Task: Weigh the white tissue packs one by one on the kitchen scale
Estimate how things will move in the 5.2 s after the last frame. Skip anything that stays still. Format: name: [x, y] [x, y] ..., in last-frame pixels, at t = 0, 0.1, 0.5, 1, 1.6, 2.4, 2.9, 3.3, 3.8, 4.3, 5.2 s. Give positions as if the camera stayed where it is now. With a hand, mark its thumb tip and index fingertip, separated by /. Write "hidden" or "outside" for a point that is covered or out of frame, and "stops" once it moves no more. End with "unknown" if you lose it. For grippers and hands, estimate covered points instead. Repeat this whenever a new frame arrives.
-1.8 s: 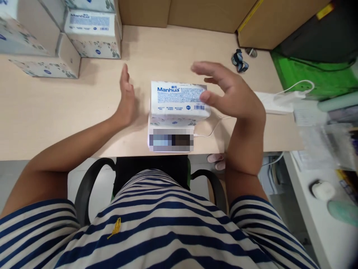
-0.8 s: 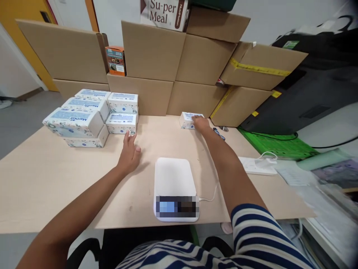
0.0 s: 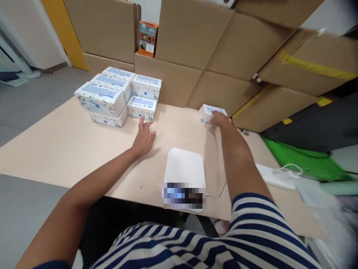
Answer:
white Manhua tissue pack: [142, 108] [142, 108] [137, 111] [142, 119] [187, 129] [195, 160] [199, 159] [199, 159] [199, 159] [199, 159] [221, 117]
left hand: [154, 134]/[153, 123] [153, 133]/[151, 124] [145, 127]/[143, 124] [139, 126]/[134, 120] [151, 139]/[146, 113] [158, 146]/[159, 125] [156, 140]/[159, 123] [153, 140]/[157, 122] [150, 137]/[155, 121] [156, 135]/[157, 122] [154, 126]/[155, 128]

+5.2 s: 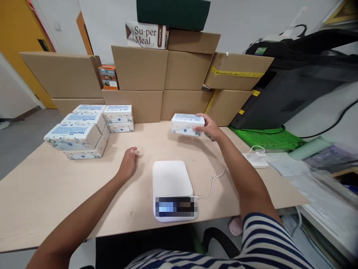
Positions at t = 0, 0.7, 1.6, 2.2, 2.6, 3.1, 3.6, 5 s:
white Manhua tissue pack: [187, 125] [183, 113] [185, 114] [191, 115] stops
white Manhua tissue pack: [119, 114] [119, 114] [119, 114] [119, 114] [121, 118] [123, 119] [130, 121] [180, 166]
left hand: [131, 149]/[135, 149] [133, 148]/[134, 149] [135, 158]/[136, 151] [136, 160]/[137, 151] [138, 164]/[140, 154] [139, 164]/[142, 158] [139, 164]/[140, 156] [147, 160]/[146, 153]
right hand: [190, 130]/[193, 116] [190, 118]/[185, 110] [189, 119]/[186, 111] [128, 123]/[128, 114] [124, 127]/[126, 117] [126, 130]/[127, 113] [134, 134]/[131, 110] [196, 182]/[178, 152]

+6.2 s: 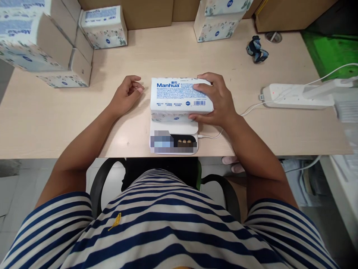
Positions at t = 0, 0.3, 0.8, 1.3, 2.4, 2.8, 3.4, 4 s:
white Manhua tissue pack: [181, 99] [181, 99] [178, 98] [178, 98] [178, 98] [178, 98] [174, 101] [216, 46]
left hand: [141, 92]/[140, 82] [142, 91]/[140, 82] [142, 92]/[140, 82] [142, 91]/[140, 82] [141, 90]/[140, 81] [137, 92]/[136, 81] [139, 91]/[137, 81] [137, 85]/[135, 80]
right hand: [186, 124]/[182, 88] [191, 124]/[185, 86] [254, 86]/[222, 69] [252, 83]/[217, 83] [234, 95]/[227, 70] [202, 89]/[239, 51] [177, 111]/[168, 59] [216, 60]/[212, 28]

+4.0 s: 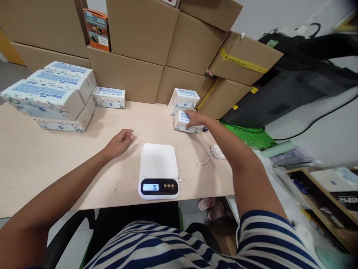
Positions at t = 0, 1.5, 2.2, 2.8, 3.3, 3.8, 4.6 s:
white Manhua tissue pack: [110, 97] [112, 106] [124, 121] [133, 119] [162, 153] [162, 155] [169, 156]
left hand: [136, 137]/[133, 132] [135, 149]/[137, 143] [117, 130]/[106, 123] [103, 121]/[114, 123] [117, 121]/[118, 126] [118, 121]/[119, 126] [122, 125]/[126, 126]
right hand: [187, 128]/[183, 112] [104, 117]/[109, 102] [125, 134]/[122, 116] [137, 134]/[133, 108] [166, 168]/[159, 140] [165, 169]/[159, 141] [212, 135]/[216, 123]

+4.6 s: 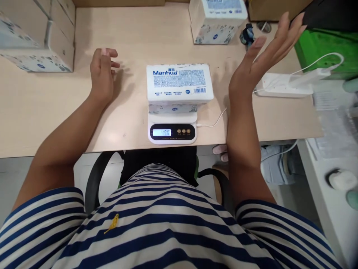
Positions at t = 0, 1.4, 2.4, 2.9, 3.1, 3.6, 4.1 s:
white Manhua tissue pack: [179, 87] [179, 87] outside outside outside outside outside
white Manhua tissue pack: [20, 22] [20, 22] [20, 22] [20, 22] [20, 22] [20, 22] outside
left hand: [103, 51]/[115, 56] [97, 45]/[103, 52] [100, 52]/[105, 56] [103, 54]/[108, 59] [106, 57]/[111, 61] [111, 66]/[113, 66] [116, 69]/[118, 69]
right hand: [262, 42]/[276, 19] [199, 85]/[180, 53] [223, 18]/outside [225, 9]/outside [220, 17]/outside outside outside

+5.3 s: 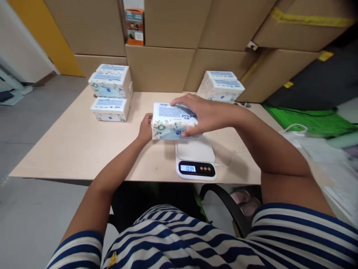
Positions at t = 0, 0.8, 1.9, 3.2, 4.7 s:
white Manhua tissue pack: [175, 121] [197, 134] [197, 134] [197, 134] [219, 114]
right hand: [181, 139]/[167, 107] [233, 105]/[212, 106] [227, 124]/[212, 128] [237, 121]/[216, 129] [219, 120]/[213, 107]

